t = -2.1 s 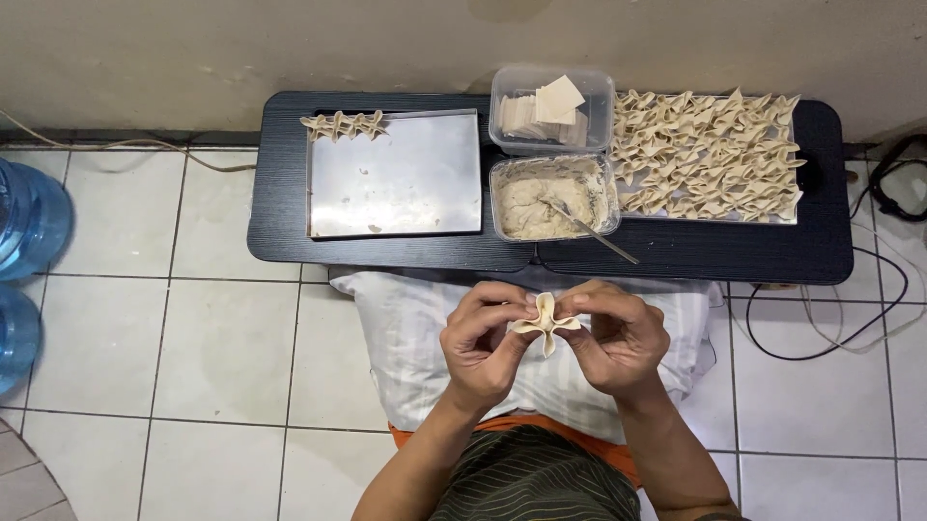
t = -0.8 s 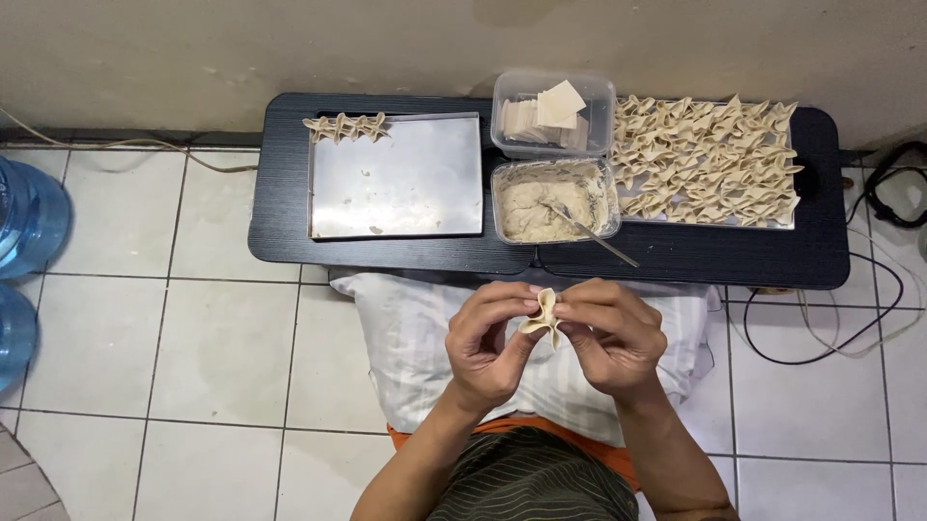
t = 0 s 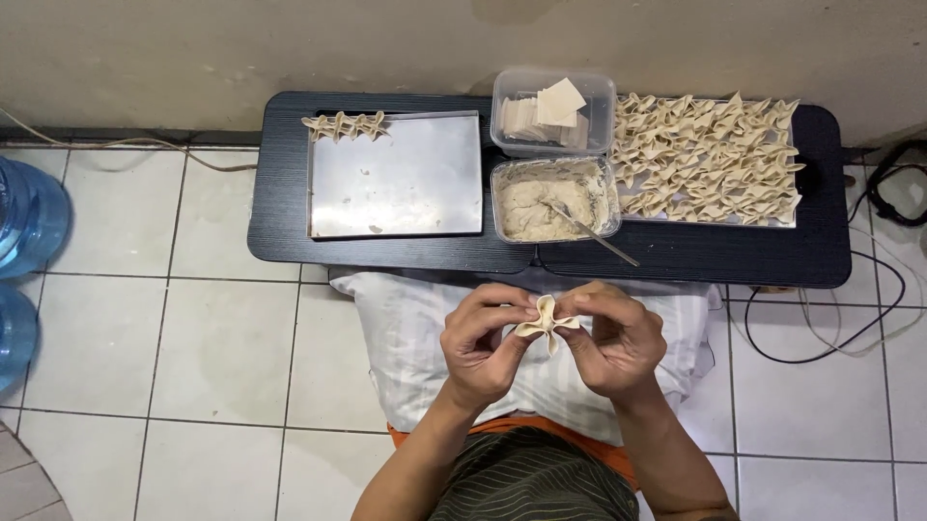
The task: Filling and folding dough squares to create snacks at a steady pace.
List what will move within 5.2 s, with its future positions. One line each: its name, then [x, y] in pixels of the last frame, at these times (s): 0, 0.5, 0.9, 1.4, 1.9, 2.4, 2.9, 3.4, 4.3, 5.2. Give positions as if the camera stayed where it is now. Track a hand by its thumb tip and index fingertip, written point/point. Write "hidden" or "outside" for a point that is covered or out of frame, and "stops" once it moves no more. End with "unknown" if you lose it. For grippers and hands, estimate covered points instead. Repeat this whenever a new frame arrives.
folded star-shaped dumpling: [547, 323] [545, 322] [542, 319] [528, 309] [501, 299] [499, 293] [497, 293] [494, 294] [444, 220] [401, 134]
left hand: [540, 325]/[534, 320] [540, 322]/[534, 316] [539, 317]/[534, 311] [530, 310]/[525, 302] [499, 296]/[501, 285] [500, 300]/[489, 279] [500, 300]/[491, 290] [504, 298]/[495, 290] [431, 265]/[433, 244] [417, 261]/[431, 255]
right hand: [556, 322]/[573, 300] [556, 321]/[572, 302] [555, 317]/[572, 300] [540, 315]/[554, 297] [523, 290]/[516, 278] [521, 285]/[515, 273] [512, 299]/[509, 283] [508, 300]/[502, 289] [473, 220]/[469, 215] [417, 128]/[415, 128]

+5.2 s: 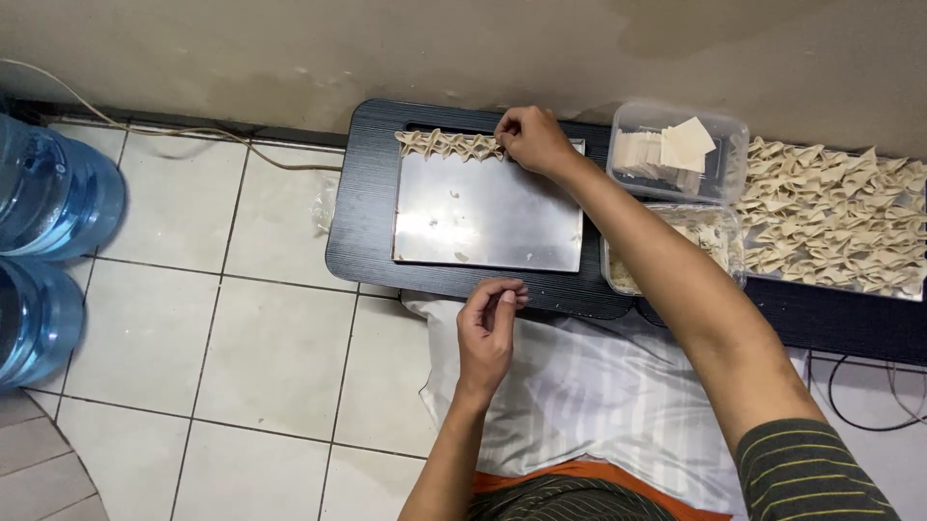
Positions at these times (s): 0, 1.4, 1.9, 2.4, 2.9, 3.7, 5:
flat dough square: [690, 140] [689, 140] [689, 140] [760, 234] [664, 287] [639, 268] [641, 269]
metal fork: [749, 304] [749, 304] [749, 304] [749, 304] [749, 304] [742, 254] [737, 223]
left hand: [509, 290]/[523, 286] [552, 307]/[563, 295] [556, 309]/[565, 297] [617, 287]/[630, 265] [622, 273]/[636, 274] [604, 268]/[613, 265] [602, 270]/[614, 266]
right hand: [502, 139]/[499, 139] [677, 159]/[689, 126] [701, 140]/[704, 102] [710, 203]/[707, 202] [675, 312]/[681, 292] [705, 246]/[693, 245] [748, 200]/[721, 209]

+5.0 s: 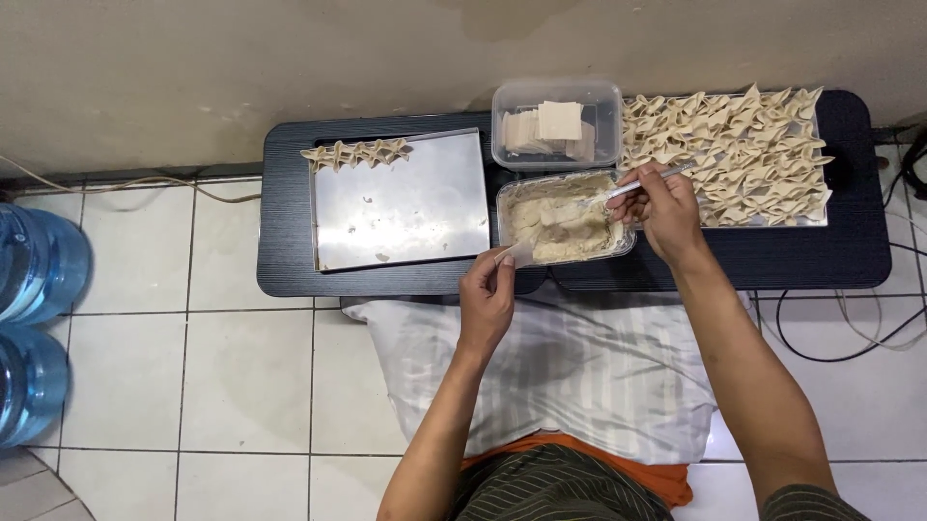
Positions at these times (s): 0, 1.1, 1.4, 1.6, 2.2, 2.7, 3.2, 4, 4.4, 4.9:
metal fork: [616, 192] [653, 208] [606, 241] [600, 234] [608, 207] [620, 200] [639, 193] [634, 227] [576, 247] [591, 212]
right hand: [645, 168]/[624, 180] [655, 196]/[643, 197] [606, 234]/[596, 234] [597, 224]/[588, 227] [624, 191]/[604, 200] [638, 185]/[616, 193] [660, 178]/[634, 183] [641, 226]/[635, 215] [578, 242]/[570, 239] [595, 201]/[580, 211]

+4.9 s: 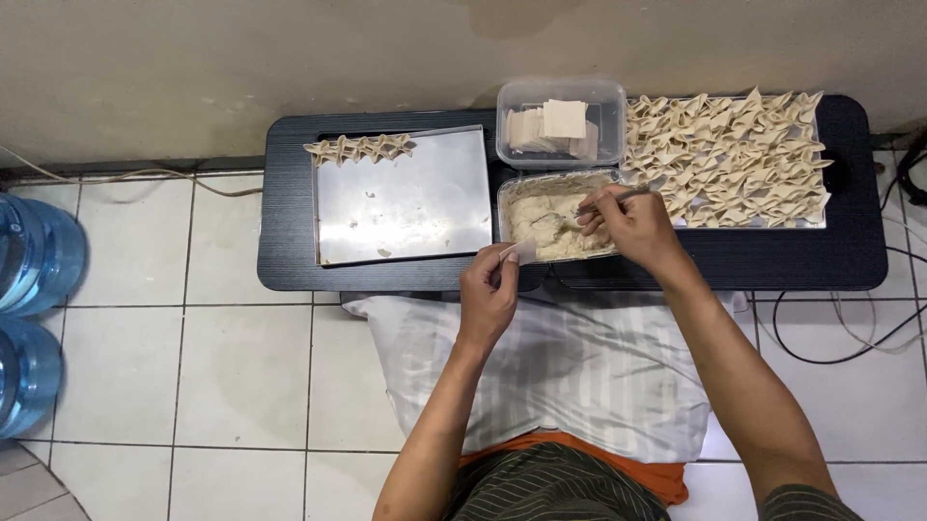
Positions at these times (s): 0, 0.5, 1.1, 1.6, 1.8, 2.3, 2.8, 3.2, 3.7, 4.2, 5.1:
flat dough square: [521, 252] [522, 252] [519, 252] [519, 252] [520, 252] [520, 251] [520, 250] [515, 253] [516, 255] [516, 264] [503, 265]
metal fork: [597, 207] [603, 199] [612, 193] [622, 190] [627, 189] [643, 189] [651, 187] [660, 187] [655, 204] [615, 236] [611, 296]
left hand: [512, 253]/[523, 250] [510, 255]/[523, 248] [510, 254]/[521, 251] [511, 254]/[521, 258] [511, 255]/[521, 260] [511, 254]/[522, 254] [512, 253]/[524, 255] [506, 250]/[520, 263] [501, 255]/[518, 272] [496, 264]/[519, 279] [491, 275]/[508, 263]
right hand: [598, 198]/[583, 208] [610, 186]/[591, 197] [631, 173]/[609, 185] [645, 168]/[621, 181] [654, 169]/[628, 181] [669, 172]/[642, 183] [682, 168]/[653, 178] [698, 169]/[666, 179] [691, 185]/[658, 194] [652, 216]/[621, 225] [627, 309]/[609, 290]

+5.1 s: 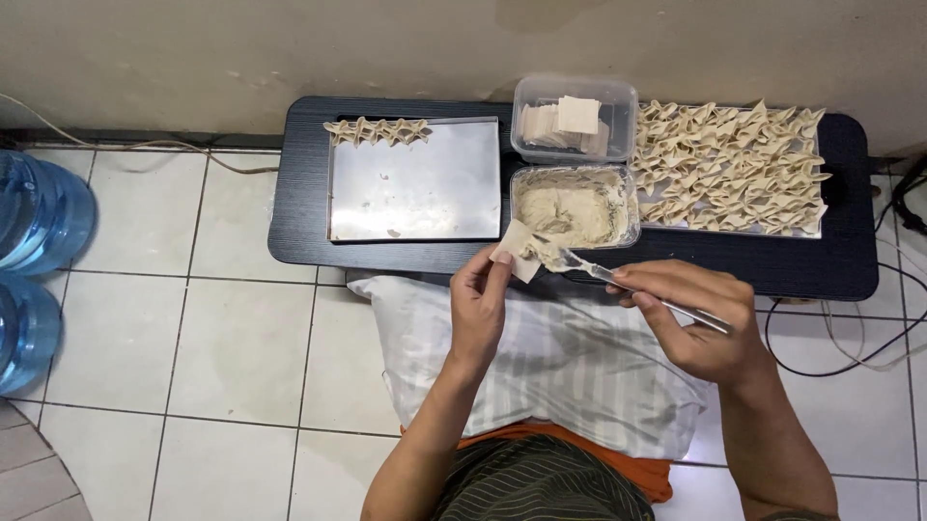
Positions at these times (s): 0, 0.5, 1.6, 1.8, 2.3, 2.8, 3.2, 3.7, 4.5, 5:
metal fork: [626, 285] [625, 275] [628, 282] [631, 281] [633, 283] [637, 297] [637, 304] [634, 296] [647, 290] [643, 297]
left hand: [507, 259]/[523, 250] [509, 261]/[518, 253] [503, 263]/[508, 267] [502, 265]/[509, 267] [500, 271]/[505, 261] [505, 270]/[511, 270] [508, 274]/[510, 274] [505, 271]/[510, 255] [494, 269]/[500, 269] [503, 274]/[506, 279]
right hand: [639, 299]/[625, 278] [642, 286]/[631, 271] [648, 306]/[630, 286] [646, 302]/[635, 287] [647, 302]/[637, 275] [651, 319]/[637, 298] [637, 324]/[635, 311] [637, 317]/[637, 295] [658, 309]/[651, 299] [652, 318]/[642, 295]

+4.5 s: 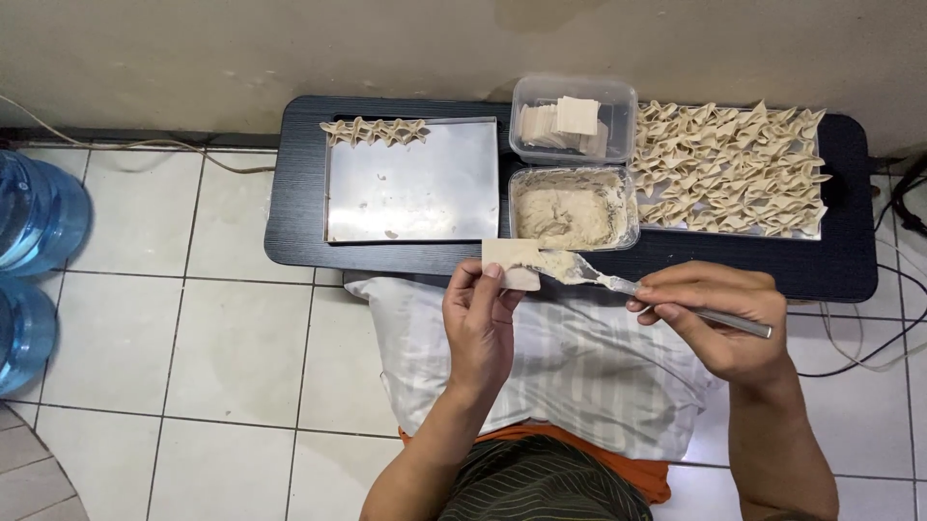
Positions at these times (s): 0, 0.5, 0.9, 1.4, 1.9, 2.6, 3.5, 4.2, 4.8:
metal fork: [645, 292] [641, 299] [642, 303] [633, 307] [648, 303] [645, 316] [641, 321] [643, 312] [653, 316]
left hand: [491, 272]/[497, 272] [500, 277]/[503, 282] [498, 278]/[503, 282] [505, 282]/[513, 264] [499, 278]/[507, 278] [512, 282]/[516, 281] [507, 286]/[516, 263] [498, 277]/[512, 271] [509, 287]/[510, 281]
right hand: [656, 311]/[648, 301] [649, 321]/[640, 297] [652, 319]/[639, 304] [641, 331]/[635, 305] [666, 331]/[651, 314] [660, 338]/[647, 323] [650, 346]/[638, 322] [658, 340]/[645, 321] [665, 340]/[663, 320]

